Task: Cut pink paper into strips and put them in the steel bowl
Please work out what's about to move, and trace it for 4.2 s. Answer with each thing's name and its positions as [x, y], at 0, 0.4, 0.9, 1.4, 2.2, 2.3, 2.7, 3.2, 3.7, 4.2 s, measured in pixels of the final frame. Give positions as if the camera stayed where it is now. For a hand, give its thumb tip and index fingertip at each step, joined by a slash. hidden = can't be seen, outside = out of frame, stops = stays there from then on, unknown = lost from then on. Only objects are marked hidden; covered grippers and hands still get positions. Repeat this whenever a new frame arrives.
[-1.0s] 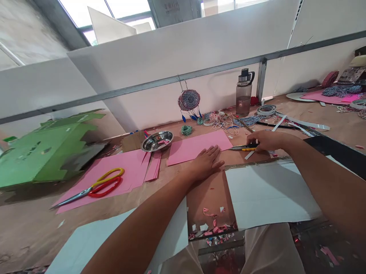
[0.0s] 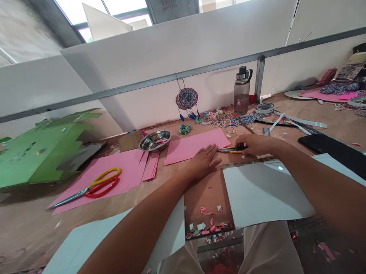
yellow and black utility knife: [232, 150] [228, 152] [233, 150] [223, 153] [225, 152] [224, 151] [218, 154] [206, 158] [203, 160] [201, 161]
left hand: [219, 162]/[218, 149] [211, 163]/[217, 149] [208, 164]/[209, 150] [207, 163]/[209, 150] [193, 169]/[196, 156] [194, 169]/[196, 156] [194, 167]/[196, 155] [193, 165]/[196, 155] [178, 172]/[192, 157] [175, 168]/[189, 158]
right hand: [245, 155]/[237, 154] [237, 158]/[230, 155] [243, 154]/[236, 152] [233, 158]/[226, 156] [232, 154]/[227, 153] [229, 156]/[226, 154] [227, 157]/[221, 155] [216, 160]/[211, 160] [211, 162]/[206, 161] [211, 163]/[206, 161]

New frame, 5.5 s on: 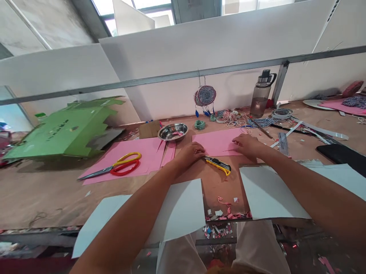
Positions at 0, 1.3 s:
pink paper strip: [217, 154] [205, 146]
left hand: [206, 154]/[206, 154] [206, 149]/[207, 145]
right hand: [234, 147]/[232, 143] [214, 135]/[212, 137]

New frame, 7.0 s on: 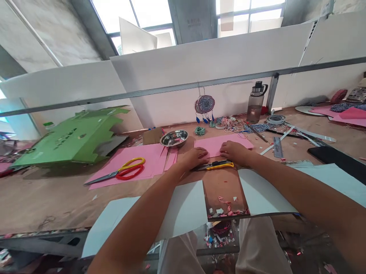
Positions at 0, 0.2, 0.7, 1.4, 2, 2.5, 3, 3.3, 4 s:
pink paper sheet: [222, 145] [221, 145] [212, 147] stops
left hand: [208, 161]/[209, 156] [208, 159]/[209, 156] [197, 158]/[198, 159] [198, 157]/[194, 160] [198, 158]/[193, 161] [198, 159]/[193, 161] [198, 157]/[193, 161] [197, 159]/[192, 161] [194, 159]/[190, 160]
right hand: [221, 155]/[222, 156] [221, 153]/[222, 155] [229, 151]/[229, 153] [232, 150]/[236, 151] [232, 151]/[236, 152] [232, 151]/[235, 151] [232, 151]/[236, 151] [233, 152]/[237, 151] [237, 151]/[239, 149]

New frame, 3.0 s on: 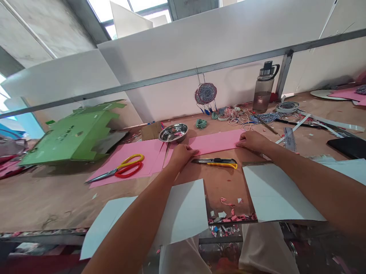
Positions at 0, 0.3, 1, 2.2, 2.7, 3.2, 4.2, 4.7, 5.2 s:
yellow and black utility knife: [217, 162] [217, 162] [217, 162] [217, 162] [217, 162] [217, 162] [217, 162] [228, 146] [240, 130]
left hand: [199, 153]/[193, 158] [198, 154]/[192, 157] [195, 155]/[191, 156] [212, 156]/[217, 157] [205, 169]/[218, 155] [206, 167]/[219, 159] [198, 168]/[198, 160] [210, 167]/[215, 155] [211, 151]/[210, 155]
right hand: [237, 146]/[241, 145] [238, 146]/[242, 145] [242, 145]/[245, 143] [225, 157]/[219, 156] [240, 150]/[238, 151] unknown

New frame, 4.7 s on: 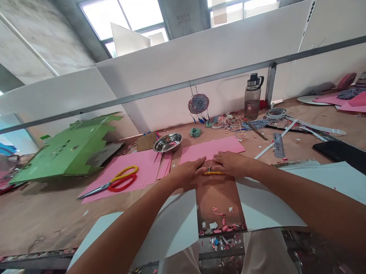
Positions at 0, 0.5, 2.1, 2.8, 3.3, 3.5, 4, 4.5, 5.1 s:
yellow and black utility knife: [223, 154] [233, 137] [252, 145] [253, 145] [252, 146] [252, 145] [251, 146] [250, 147] [248, 148]
left hand: [203, 175]/[208, 163] [204, 160]/[204, 164] [228, 162]/[226, 151] [229, 162]/[226, 151] [233, 161]/[230, 150] stops

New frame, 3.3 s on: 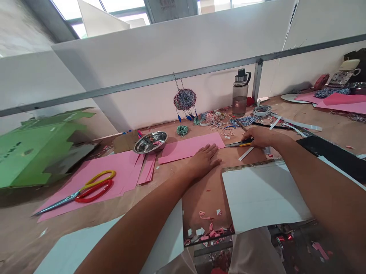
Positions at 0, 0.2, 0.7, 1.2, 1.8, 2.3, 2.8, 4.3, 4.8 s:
yellow and black utility knife: [240, 143] [240, 143] [239, 143] [238, 145] [236, 146] [236, 147] [239, 141] [239, 144] [233, 147]

